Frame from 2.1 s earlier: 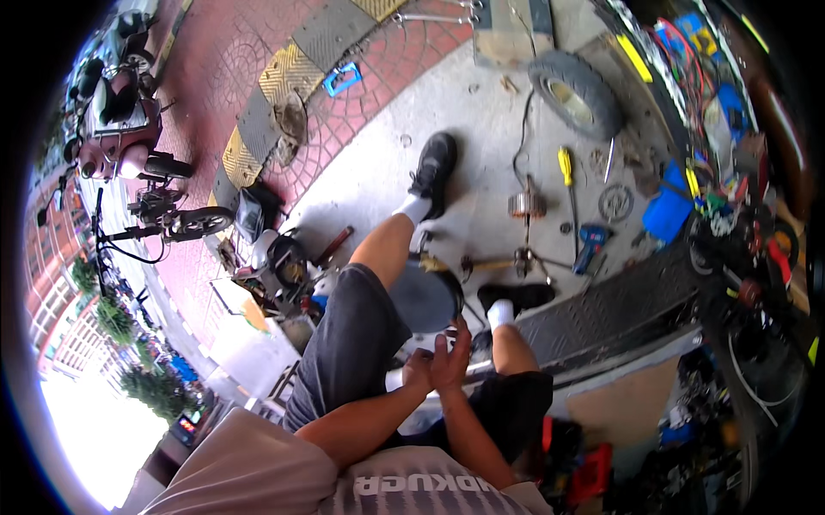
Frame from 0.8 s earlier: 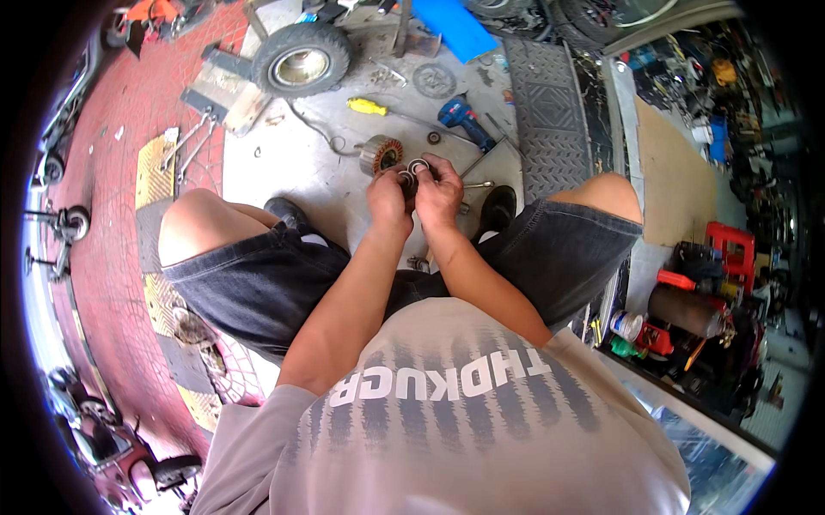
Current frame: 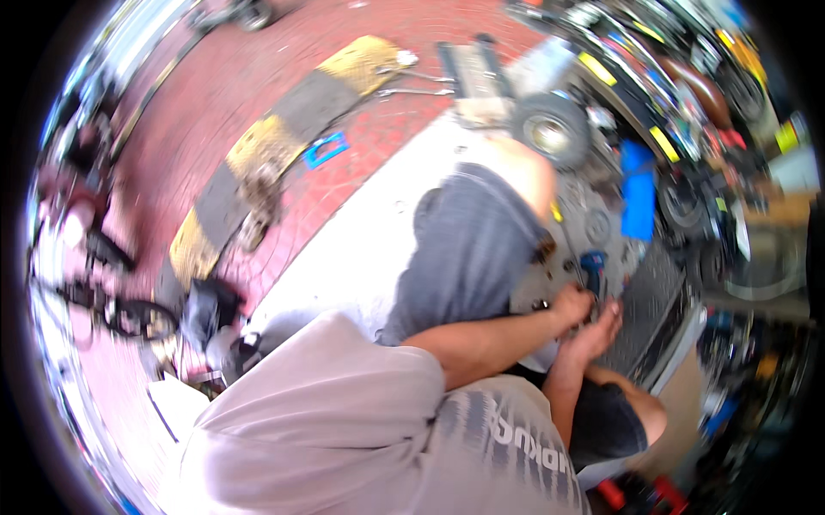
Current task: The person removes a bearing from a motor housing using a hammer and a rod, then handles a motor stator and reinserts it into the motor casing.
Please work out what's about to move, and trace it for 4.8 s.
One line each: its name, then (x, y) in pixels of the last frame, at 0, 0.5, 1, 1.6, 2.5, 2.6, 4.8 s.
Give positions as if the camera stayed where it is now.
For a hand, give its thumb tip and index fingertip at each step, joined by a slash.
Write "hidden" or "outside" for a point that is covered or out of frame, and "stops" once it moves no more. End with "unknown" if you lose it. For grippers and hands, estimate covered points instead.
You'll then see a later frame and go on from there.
small wheel with black tire and metal motor housing: (550, 131) (550, 131) (556, 133) (556, 143) (453, 210) stops
shiny steel ring bearing: hidden hidden (559, 272) (554, 273) (473, 245) (473, 246) hidden
dark worn bearing: hidden hidden hidden (540, 266) (459, 248) (459, 249) hidden
left hand: (592, 295)/(588, 297) (594, 276)/(589, 272) (559, 267)/(554, 265) (550, 268)/(545, 266) (471, 241)/(465, 242) (471, 241)/(467, 243) (504, 272)/(502, 275)
right hand: (617, 305)/(611, 298) (650, 229)/(651, 219) (589, 152)/(609, 134) (563, 138)/(576, 108) (488, 239)/(484, 244) (494, 236)/(491, 238) (466, 226)/(466, 216)

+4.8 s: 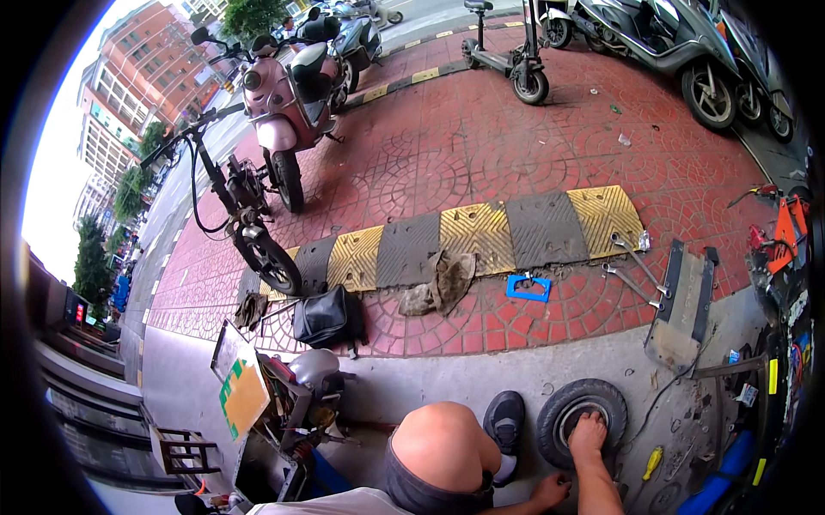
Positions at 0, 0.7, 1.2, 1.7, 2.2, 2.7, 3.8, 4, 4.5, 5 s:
dark worn bearing: hidden hidden (534, 473) (570, 465) hidden hidden hidden hidden hidden hidden
left hand: (571, 482)/(568, 481) (569, 470)/(567, 470) (558, 461)/(547, 469) (594, 446)/(580, 463) (461, 361)/(445, 376) (400, 512)/(398, 513) (547, 200)/(554, 200) (686, 232)/(688, 236) (768, 358)/(759, 360) (709, 505)/(705, 494)
right hand: (579, 429)/(587, 420) (662, 452)/(672, 446) outside outside outside (509, 442)/(520, 437) outside outside outside outside

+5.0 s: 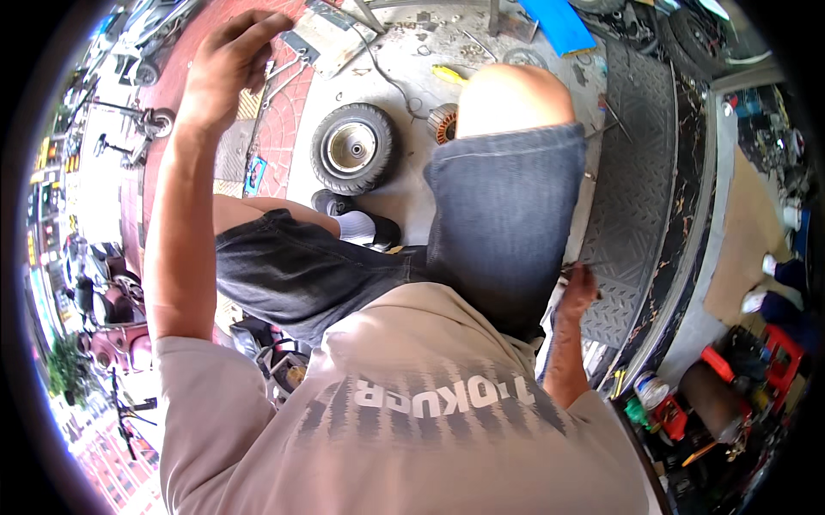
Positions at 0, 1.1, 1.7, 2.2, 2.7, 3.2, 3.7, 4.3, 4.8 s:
ball-peen hammer with wooden handle: hidden hidden hidden (207, 41) (232, 103) (225, 86) (253, 105) (213, 98) (235, 85)
dark metal punch rod: (580, 267) (322, 112) (341, 121) (346, 123) (343, 124) (350, 122) (360, 131) (340, 131) (350, 119)
left hand: (276, 20)/(289, 26) (339, 108)/(342, 124) (350, 122)/(348, 124) (350, 130)/(349, 130) (348, 122)/(345, 131) (354, 125)/(354, 129) (362, 134)/(359, 134) (346, 135)/(345, 140) (352, 121)/(351, 124)
right hand: (580, 263)/(572, 264) (584, 203)/(576, 209) (608, 169)/(602, 174) outside (297, 101)/(318, 95) (299, 83)/(324, 76) (313, 110)/(341, 101) (284, 100)/(313, 93) (306, 84)/(335, 82)

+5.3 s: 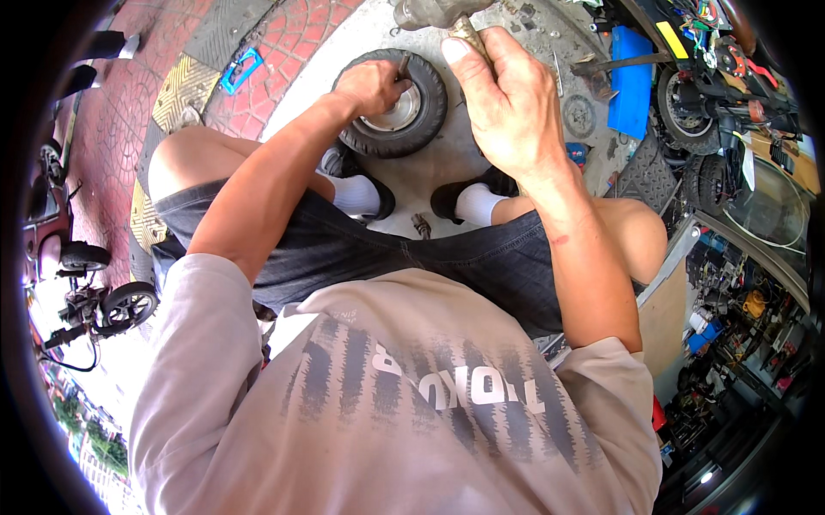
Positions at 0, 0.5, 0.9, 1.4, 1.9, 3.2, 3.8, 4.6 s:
ball-peen hammer with wooden handle: (460, 26) (445, 54) (451, 35) (457, 37) (444, 61) (422, 62) (431, 50) (423, 38)
dark metal punch rod: (401, 72) (405, 78) (393, 72) (395, 75) (398, 81) (393, 89) (390, 78) (389, 80)
left hand: (410, 82)/(395, 81) (410, 91)/(400, 87) (402, 82)/(390, 79) (406, 86)/(401, 82) (405, 94)/(396, 88) (398, 102)/(389, 98) (399, 85)/(390, 83) (397, 91)/(384, 91)
right hand: (451, 49)/(477, 66) (441, 71)/(468, 85) (445, 54)/(471, 74) (451, 53)/(473, 70) (442, 80)/(469, 92) (421, 81)/(451, 88) (426, 70)/(455, 81) (411, 60)/(447, 73)

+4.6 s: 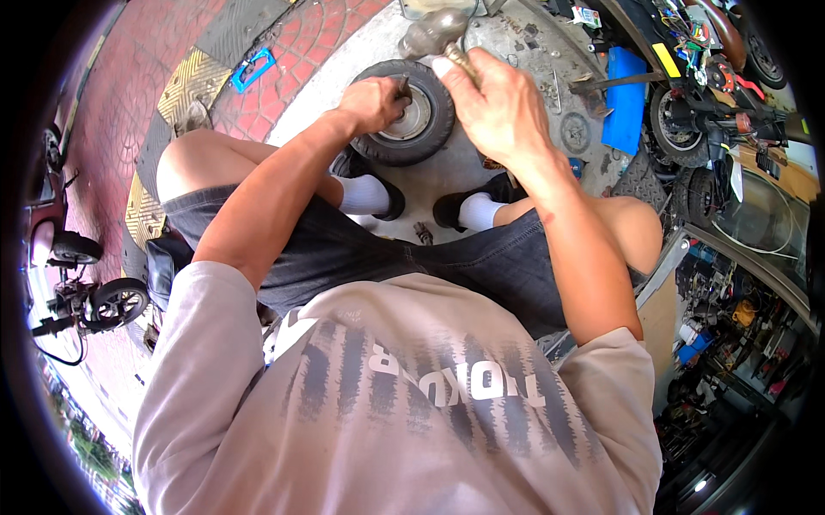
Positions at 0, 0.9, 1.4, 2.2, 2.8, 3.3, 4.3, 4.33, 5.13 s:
ball-peen hammer with wooden handle: (450, 49) (471, 38) (449, 40) (458, 51) (439, 57) (486, 45) (450, 68) (449, 67) (485, 60)
right hand: (440, 68)/(468, 83) (448, 60)/(479, 78) (437, 64)/(474, 82) (444, 68)/(474, 90) (435, 73)/(467, 85) (462, 63)/(495, 86) (448, 85)/(474, 95) (448, 83)/(474, 95) (472, 75)/(498, 94)

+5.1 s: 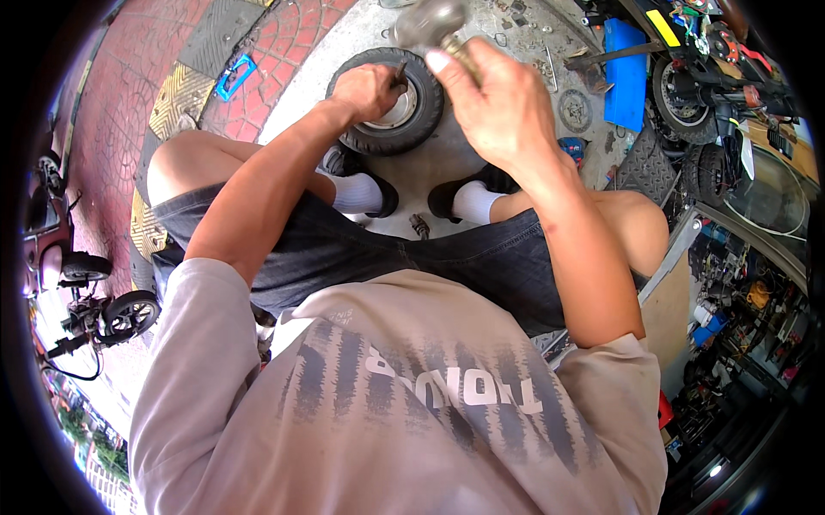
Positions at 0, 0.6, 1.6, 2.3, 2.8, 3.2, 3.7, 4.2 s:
ball-peen hammer with wooden handle: (447, 41) (411, 12) (434, 34) (415, 28) (421, 29) (413, 58) (432, 12) (437, 26)
dark metal punch rod: (397, 77) (375, 70) (396, 75) (385, 68) (387, 85) (383, 87) (381, 72) (388, 74)
left hand: (401, 89)/(390, 86) (381, 82)/(372, 80) (402, 88)/(394, 84) (391, 80)/(381, 79) (390, 96)/(381, 94) (388, 98)/(378, 95) (389, 81)/(380, 79) (396, 85)/(391, 82)
right hand: (432, 60)/(468, 77) (394, 40)/(438, 54) (426, 49)/(456, 68) (407, 53)/(438, 63) (409, 48)/(452, 64) (412, 72)/(445, 87) (419, 33)/(451, 58) (425, 44)/(457, 59)

